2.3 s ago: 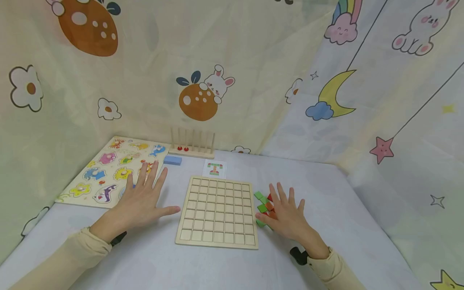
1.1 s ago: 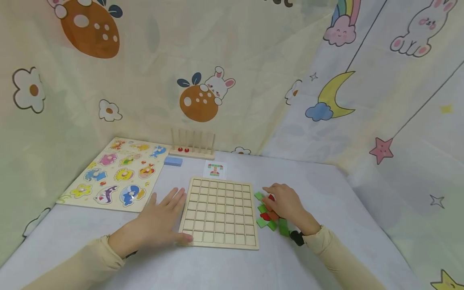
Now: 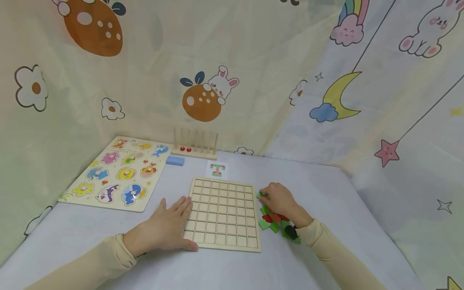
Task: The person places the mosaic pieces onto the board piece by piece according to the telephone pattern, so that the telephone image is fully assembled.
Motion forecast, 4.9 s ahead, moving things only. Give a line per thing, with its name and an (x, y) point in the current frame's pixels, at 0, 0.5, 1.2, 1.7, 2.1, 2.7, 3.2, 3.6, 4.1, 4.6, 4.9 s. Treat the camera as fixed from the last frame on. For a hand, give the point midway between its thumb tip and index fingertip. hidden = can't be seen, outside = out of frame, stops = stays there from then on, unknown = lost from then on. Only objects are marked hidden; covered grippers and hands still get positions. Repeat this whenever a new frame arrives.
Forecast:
light green square tile: (260, 196) (244, 196) (241, 201) stops
right hand: (261, 198) (244, 198) (240, 204) (240, 204) (245, 201) (276, 206) (279, 203) (274, 200) (275, 201) (276, 200) (270, 194)

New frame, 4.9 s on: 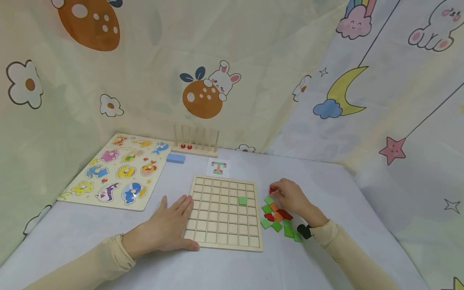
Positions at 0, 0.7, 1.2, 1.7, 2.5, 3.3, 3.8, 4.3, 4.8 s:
red quarter-circle tile: (273, 189) (244, 192) stops
light green square tile: (269, 201) (269, 201) (269, 201) (269, 201) (269, 201) (268, 199) (268, 198) (261, 195) (236, 191)
right hand: (272, 193) (243, 193) (241, 194) (242, 193) (269, 199) (269, 200) (268, 201) (262, 197) (237, 192)

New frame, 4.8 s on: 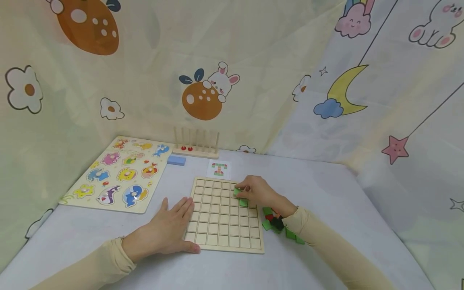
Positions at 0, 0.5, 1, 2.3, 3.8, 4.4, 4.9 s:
green square tile: (268, 211) (268, 211) (268, 211) (267, 210) (259, 200) (227, 189) (225, 192)
right hand: (237, 193) (234, 195) (234, 195) (269, 211) (259, 202) (226, 190) (225, 194)

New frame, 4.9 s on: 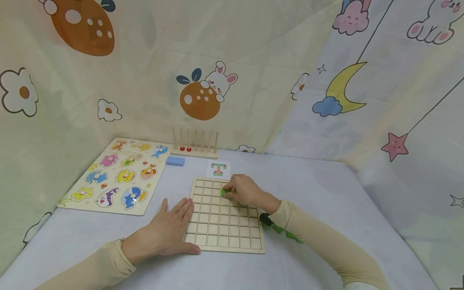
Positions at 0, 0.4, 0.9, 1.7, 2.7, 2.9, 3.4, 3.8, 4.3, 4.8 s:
light green square tile: (299, 241) (299, 241) (299, 241) (299, 241) (299, 241) (300, 237) (300, 235) (301, 234) (273, 213) (232, 192)
right hand: (224, 194) (224, 195) (227, 191) (293, 210) (302, 240) (301, 239) (300, 239) (302, 237) (275, 215) (233, 193)

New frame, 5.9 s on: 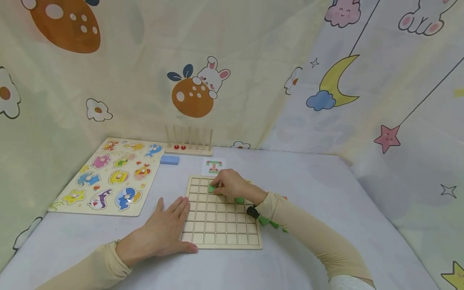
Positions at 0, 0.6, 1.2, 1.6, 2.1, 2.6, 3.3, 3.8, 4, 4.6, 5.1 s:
red quarter-circle tile: (286, 212) (286, 212) (286, 212) (286, 212) (286, 212) (286, 210) (283, 209) (286, 209) (286, 211) (284, 208) (240, 198)
right hand: (212, 191) (212, 192) (214, 189) (251, 187) (283, 207) (290, 213) (286, 211) (285, 213) (286, 213) (284, 211) (240, 201)

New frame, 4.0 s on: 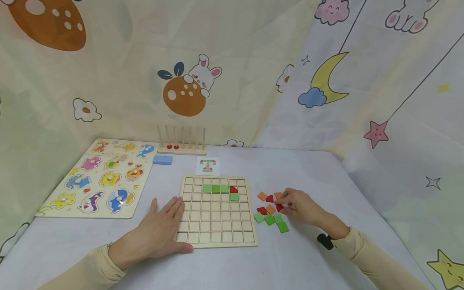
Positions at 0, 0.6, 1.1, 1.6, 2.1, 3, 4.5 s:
red quarter-circle tile: (280, 207) (278, 205) (234, 196) (200, 179) (197, 187) stops
right hand: (280, 209) (278, 208) (235, 199) (199, 183) (195, 190) (197, 191) (285, 204)

